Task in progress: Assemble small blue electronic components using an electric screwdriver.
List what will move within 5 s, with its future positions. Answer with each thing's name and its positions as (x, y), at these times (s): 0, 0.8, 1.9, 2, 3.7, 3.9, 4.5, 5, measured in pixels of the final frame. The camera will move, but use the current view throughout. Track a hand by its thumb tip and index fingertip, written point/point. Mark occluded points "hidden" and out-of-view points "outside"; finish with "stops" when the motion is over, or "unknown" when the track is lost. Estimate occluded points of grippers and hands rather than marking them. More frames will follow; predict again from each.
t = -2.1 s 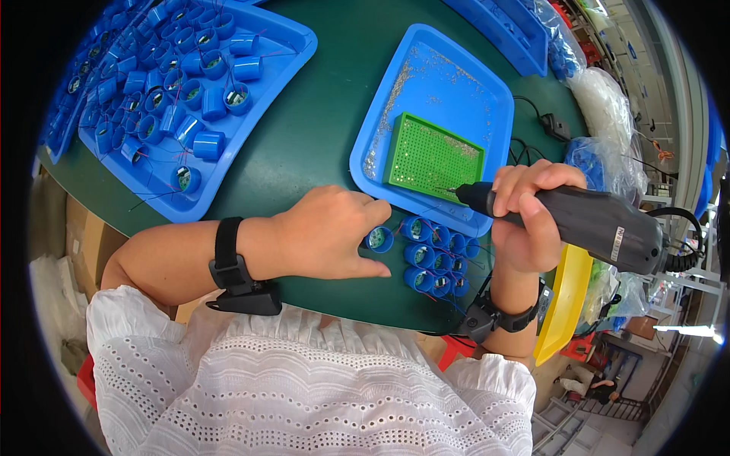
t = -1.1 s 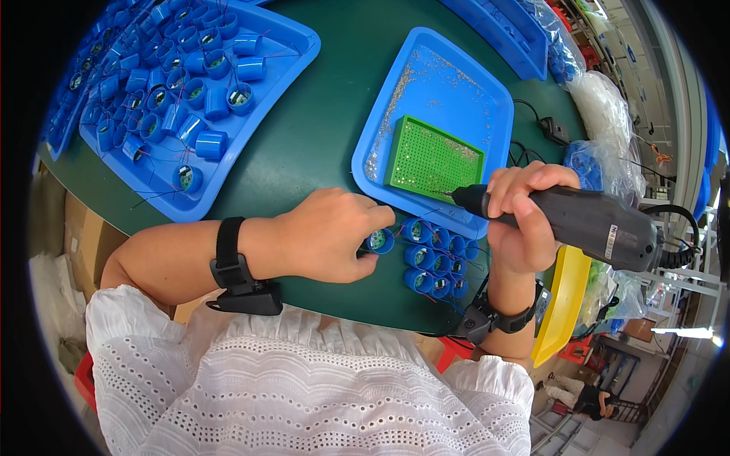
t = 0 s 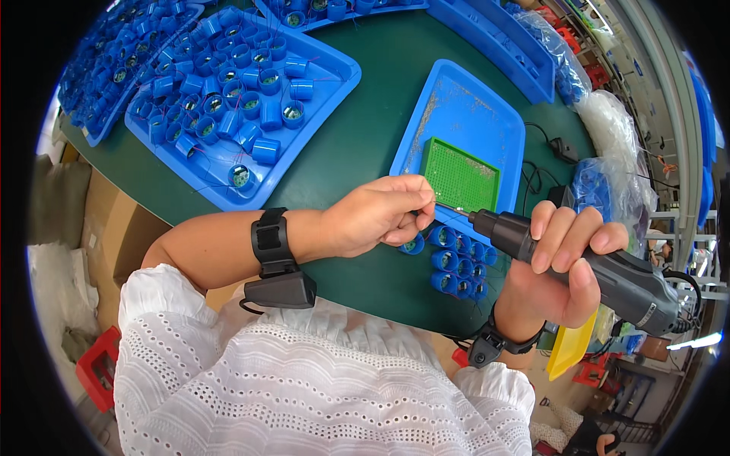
dark gray electric screwdriver: (582, 262) (579, 262) (582, 270) (583, 271) (525, 278) (561, 311) (596, 230) (573, 209)
blue cap with circuit board: (412, 243) (412, 243) (412, 243) (412, 243) (410, 242) (396, 252) hidden hidden
left hand: (429, 193)/(427, 213) (428, 186)/(428, 207) (420, 202)/(433, 213) (416, 207)/(430, 213) (403, 255)/(407, 237) (377, 261)/(379, 243) (414, 252)/(437, 227) (428, 248)/(442, 229)
right hand: (581, 271)/(607, 241) (590, 268)/(611, 237) (593, 273)/(612, 242) (593, 276)/(612, 244) (443, 268)/(458, 250) (529, 314)/(556, 283) (562, 214)/(578, 181) (530, 196)/(545, 175)

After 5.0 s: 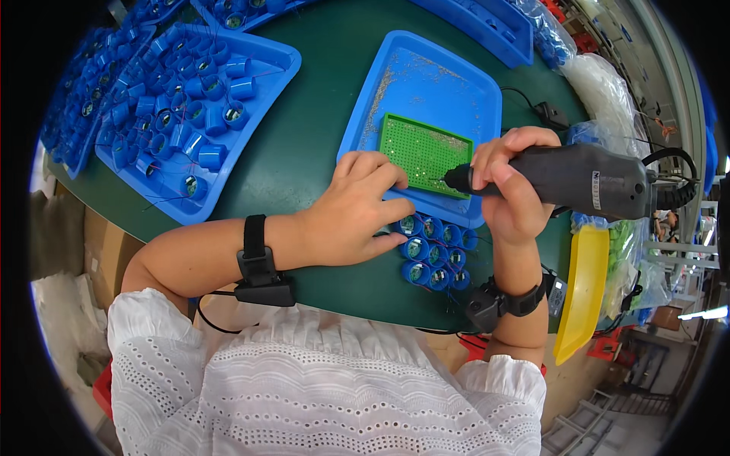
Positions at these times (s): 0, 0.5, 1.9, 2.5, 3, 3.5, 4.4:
dark gray electric screwdriver: (555, 178) (548, 177) (556, 180) (546, 174) (549, 176) (538, 257) (511, 276)
blue cap with circuit board: (408, 225) (409, 225) (389, 230) stops
left hand: (394, 238)/(406, 215) (393, 238)/(403, 215) (382, 245)/(384, 220) stops
right hand: (498, 167)/(515, 138) (493, 165)/(510, 140) (510, 164)/(527, 138) (494, 163)/(512, 140) (501, 162)/(518, 133) (501, 264)/(531, 224) (443, 263)/(469, 242)

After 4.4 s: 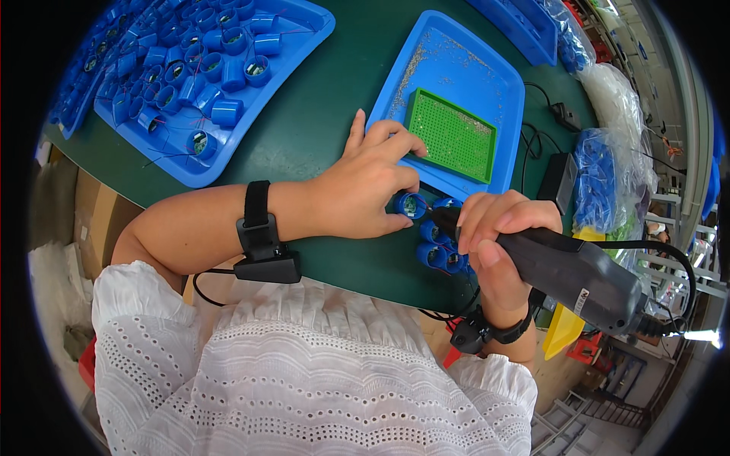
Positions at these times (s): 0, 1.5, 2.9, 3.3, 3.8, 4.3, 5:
dark gray electric screwdriver: (545, 261) (632, 223) (570, 166) (574, 148) (568, 241) (545, 241) (537, 231)
blue cap with circuit board: (411, 206) (396, 208) (398, 205) (402, 207) (403, 204) (404, 206) (406, 210)
left hand: (397, 217)/(401, 195) (380, 223)/(409, 197) (388, 219)/(388, 195) (390, 223)/(391, 197) (392, 219)/(392, 193) (392, 222)/(393, 196) (401, 227)/(401, 203)
right hand: (479, 243)/(509, 224) (609, 205)/(622, 174) (513, 143)/(533, 123) (534, 127)/(546, 110) (522, 237)/(555, 205) (471, 228)/(499, 204) (449, 230)/(469, 212)

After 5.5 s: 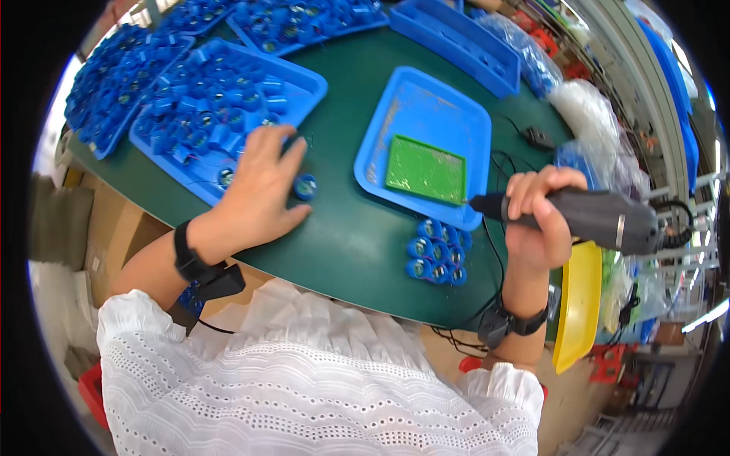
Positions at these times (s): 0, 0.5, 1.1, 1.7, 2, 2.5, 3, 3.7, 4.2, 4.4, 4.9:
dark gray electric screwdriver: (573, 213) (547, 184) (525, 174) (523, 173) (527, 178) (536, 241) (505, 230) (502, 232) (495, 218) (536, 208) (532, 184)
blue cap with circuit board: (420, 246) (419, 257) (402, 240) stops
left hand: (309, 206)/(313, 171) (413, 270)/(420, 248) (396, 253)/(399, 233) stops
right hand: (542, 207)/(556, 174) (510, 178)/(518, 155) (487, 171)/(495, 150) (482, 164)/(494, 147) (493, 167)/(504, 152) (534, 255)/(553, 225) (465, 230)/(485, 212) (445, 233)/(465, 212) (430, 230)/(446, 208) (512, 215)/(520, 168) (496, 173)/(509, 154)

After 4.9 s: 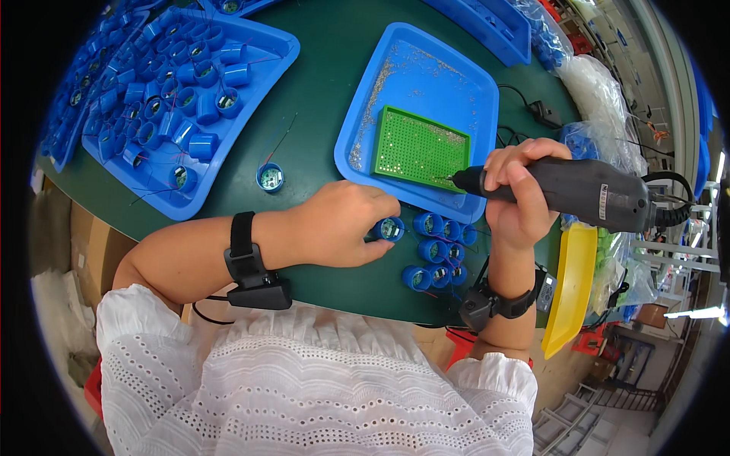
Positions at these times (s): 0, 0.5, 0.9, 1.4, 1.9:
dark gray electric screwdriver: (560, 188) (555, 186) (554, 177) (567, 250) (528, 238)
right hand: (517, 167)/(534, 144) (513, 167)/(529, 144) (510, 153)/(528, 135) (551, 243)/(574, 213) (477, 228)/(503, 202)

